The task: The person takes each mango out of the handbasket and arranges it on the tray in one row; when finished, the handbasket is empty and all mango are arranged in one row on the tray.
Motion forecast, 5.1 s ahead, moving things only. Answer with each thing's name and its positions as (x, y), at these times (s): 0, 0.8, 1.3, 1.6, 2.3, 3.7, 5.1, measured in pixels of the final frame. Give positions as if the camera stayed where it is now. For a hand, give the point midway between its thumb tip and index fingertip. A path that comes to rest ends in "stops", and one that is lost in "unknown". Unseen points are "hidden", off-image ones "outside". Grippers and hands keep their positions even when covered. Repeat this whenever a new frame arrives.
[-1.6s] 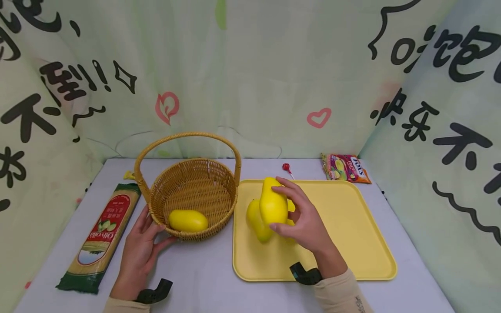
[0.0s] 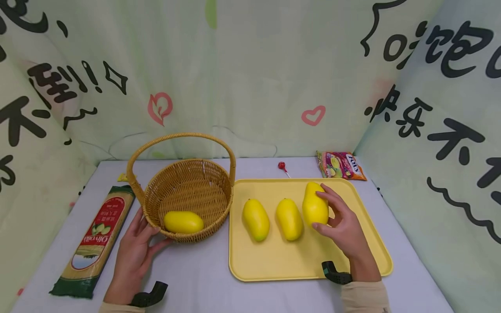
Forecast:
yellow mango: (315, 205) (317, 206) (318, 210) (317, 212) (314, 217) stops
right hand: (319, 207) (319, 207) (321, 208) (318, 210) (315, 216) (316, 212) (247, 201)

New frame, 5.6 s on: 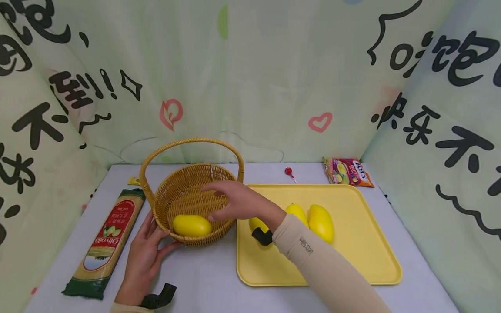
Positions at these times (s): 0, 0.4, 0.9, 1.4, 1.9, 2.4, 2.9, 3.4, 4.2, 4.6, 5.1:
yellow mango: (192, 226) (192, 226) (192, 226) (192, 226) (192, 226) (194, 225) (200, 215) (206, 205) (239, 210) (267, 216) (301, 215)
right hand: (213, 203) (200, 211) (191, 222) (191, 226) (191, 227) (192, 226) (198, 214) (205, 202) (243, 205) (271, 210) (305, 208)

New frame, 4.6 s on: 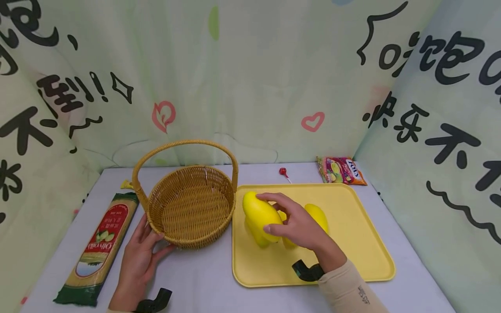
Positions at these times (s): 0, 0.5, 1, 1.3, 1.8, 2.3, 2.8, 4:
yellow mango: (262, 217) (295, 214) (324, 208) (334, 208) (340, 209) (344, 212) (342, 216) (340, 220)
right hand: (266, 210) (300, 207) (329, 198) (338, 197) (343, 199) (343, 205) (341, 210) (339, 212)

